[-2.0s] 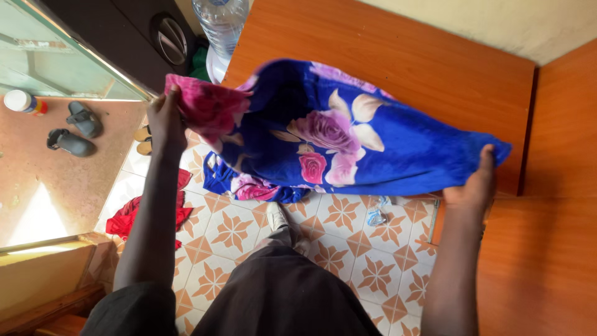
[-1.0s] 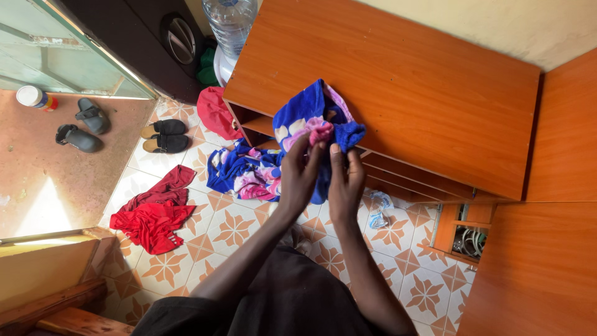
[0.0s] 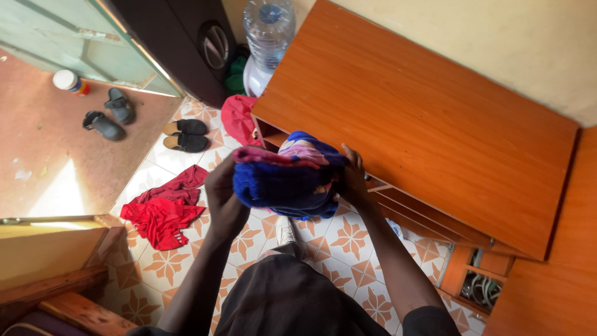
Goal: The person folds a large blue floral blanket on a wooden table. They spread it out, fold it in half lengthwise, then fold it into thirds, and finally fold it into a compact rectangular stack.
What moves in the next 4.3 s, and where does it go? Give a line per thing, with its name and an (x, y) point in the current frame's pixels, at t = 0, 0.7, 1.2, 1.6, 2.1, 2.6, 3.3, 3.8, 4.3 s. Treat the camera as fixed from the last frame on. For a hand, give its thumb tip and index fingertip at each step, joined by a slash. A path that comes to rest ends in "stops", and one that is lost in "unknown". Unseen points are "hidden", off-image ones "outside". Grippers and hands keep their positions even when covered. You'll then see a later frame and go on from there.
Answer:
blue floral blanket: (291, 179) (229, 116) (243, 129) (215, 139) (101, 124) (233, 89) (335, 121) (342, 138) (331, 132)
left hand: (256, 175)/(261, 157) (14, 62)/(32, 56) (98, 89)/(111, 80) (69, 102)/(89, 98) outside (153, 154)/(167, 146) (442, 228)/(455, 215) (428, 267)/(440, 250) (403, 217)/(407, 213)
right hand: (324, 185)/(328, 163) (433, 72)/(425, 80) (403, 70)/(402, 62) (350, 98)/(345, 95) outside outside (480, 46)/(465, 52) (510, 113)/(510, 118) (416, 180)/(454, 189)

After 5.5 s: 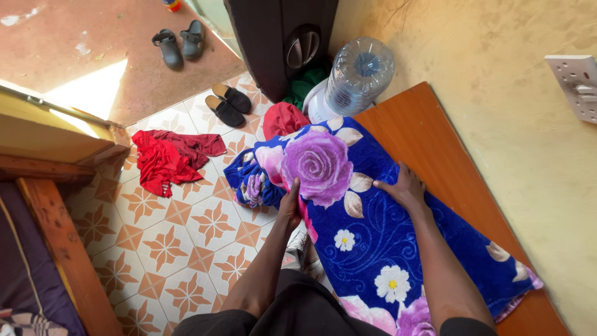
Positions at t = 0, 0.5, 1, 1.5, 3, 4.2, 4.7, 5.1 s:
blue floral blanket: (364, 215) (368, 222) (397, 247) (443, 284) (441, 282) (402, 234) (427, 250) (404, 232)
left hand: (295, 181)/(306, 180) (298, 174)/(291, 181) (341, 206)/(320, 192) (412, 285)/(402, 260) (352, 267)/(359, 255) (291, 158)/(295, 160) (310, 120)/(315, 135) (305, 107)/(311, 120)
right hand: (376, 184)/(402, 161) (428, 254)/(450, 233) (494, 284)/(509, 277) outside (420, 301)/(421, 286) (348, 203)/(348, 200) (418, 180)/(414, 177) (447, 179)/(444, 175)

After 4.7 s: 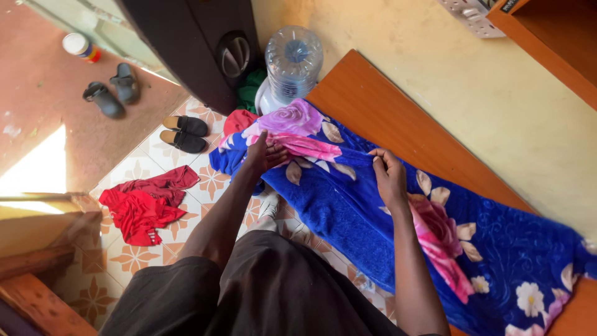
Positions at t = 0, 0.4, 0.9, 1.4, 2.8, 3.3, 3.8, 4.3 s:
blue floral blanket: (406, 215) (381, 206) (373, 195) (382, 187) (404, 199) (401, 199) (394, 199) (393, 190)
left hand: (265, 131)/(275, 143) (257, 120)/(266, 131) (273, 133)/(274, 121) (280, 64)/(279, 60) (305, 141)/(309, 147) (282, 109)/(291, 111) (264, 126)/(259, 126) (266, 115)/(272, 116)
right hand: (375, 157)/(371, 155) (397, 149)/(393, 146) (402, 152)/(396, 146) (428, 147)/(424, 142) (368, 182)/(355, 177) (387, 178)/(375, 174) (374, 213)/(361, 205) (324, 189)/(311, 193)

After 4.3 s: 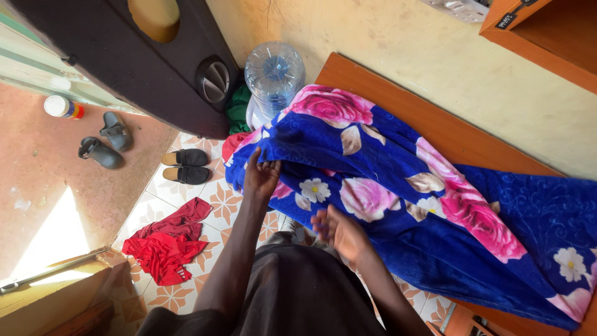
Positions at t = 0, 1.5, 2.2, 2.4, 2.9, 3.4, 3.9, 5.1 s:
blue floral blanket: (406, 191) (422, 207) (415, 220) (403, 225) (414, 225) (431, 214) (438, 210) (442, 216)
left hand: (257, 148)/(264, 147) (286, 107)/(307, 110) (193, 141)/(204, 134) (210, 225)/(223, 207) (220, 195)/(227, 188) (274, 211)/(285, 212) (345, 209)/(339, 215) (463, 271)/(465, 265)
right hand: (336, 208)/(324, 215) (363, 180)/(360, 171) (348, 213)/(359, 199) (339, 241)/(339, 219) (350, 241)/(350, 231) (419, 246)/(416, 244) (516, 269)/(508, 270) (538, 297)/(529, 299)

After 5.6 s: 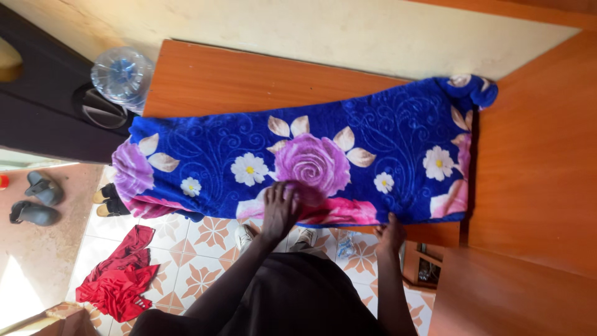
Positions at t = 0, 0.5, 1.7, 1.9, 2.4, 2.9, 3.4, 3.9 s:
blue floral blanket: (298, 163) (294, 175) (229, 188) (227, 187) (246, 166) (242, 159) (266, 156) (246, 152)
left hand: (303, 201)/(296, 187) (190, 208)/(177, 221) (110, 210)/(106, 217) (112, 206)/(113, 213) (196, 178)/(188, 177) (171, 208)/(160, 204) (220, 199)/(195, 183) (166, 208)/(161, 204)
right hand: (397, 213)/(390, 220) (314, 192)/(322, 191) (154, 180)/(170, 165) (156, 163)/(168, 151) (278, 121)/(292, 113) (215, 195)/(226, 163) (294, 191)/(292, 164) (280, 176)/(275, 161)

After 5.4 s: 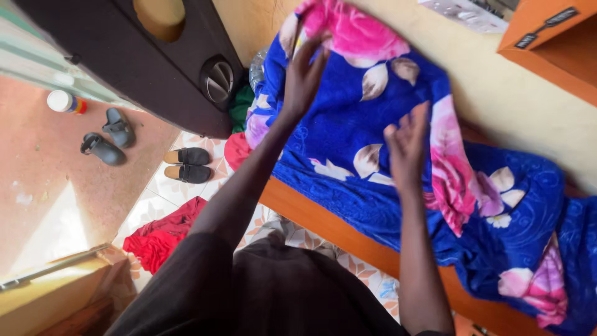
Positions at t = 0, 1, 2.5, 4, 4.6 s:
blue floral blanket: (387, 163) (412, 166) (410, 168) (418, 199) (453, 206)
left hand: (323, 55)/(321, 44) (281, 100)/(281, 102) (299, 128)/(301, 124) (250, 164)/(244, 164) (451, 233)/(444, 222)
right hand: (390, 130)/(424, 108) (408, 165)/(403, 167) (391, 184)/(398, 172) (382, 256)/(389, 248) (499, 280)/(483, 279)

